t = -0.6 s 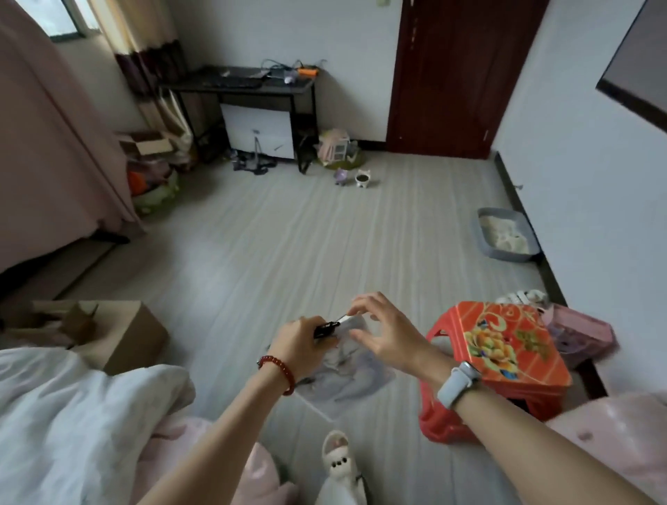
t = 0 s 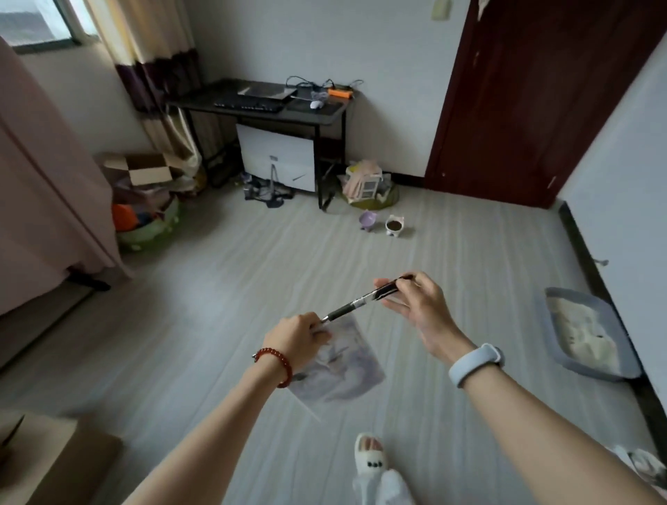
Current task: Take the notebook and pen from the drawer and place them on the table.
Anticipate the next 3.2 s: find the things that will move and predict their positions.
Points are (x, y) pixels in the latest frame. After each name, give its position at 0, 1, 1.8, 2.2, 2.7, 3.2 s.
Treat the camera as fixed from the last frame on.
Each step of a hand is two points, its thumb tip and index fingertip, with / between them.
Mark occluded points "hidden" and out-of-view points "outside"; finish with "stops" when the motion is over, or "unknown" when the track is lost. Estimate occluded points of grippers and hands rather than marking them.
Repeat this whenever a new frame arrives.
purple illustrated notebook: (338, 367) (248, 102) (197, 87) (185, 88) (199, 99) (202, 100)
black pen: (362, 301) (277, 116) (232, 92) (212, 89) (213, 100) (210, 102)
left hand: (326, 333)/(317, 339) (234, 100)/(236, 106) (187, 87)/(187, 89) (178, 86)/(177, 90) (190, 97)/(190, 99) (193, 99)/(192, 99)
right hand: (393, 283)/(396, 284) (269, 108)/(270, 107) (226, 86)/(225, 88) (213, 86)/(210, 85) (215, 95)/(220, 95) (213, 96)/(219, 97)

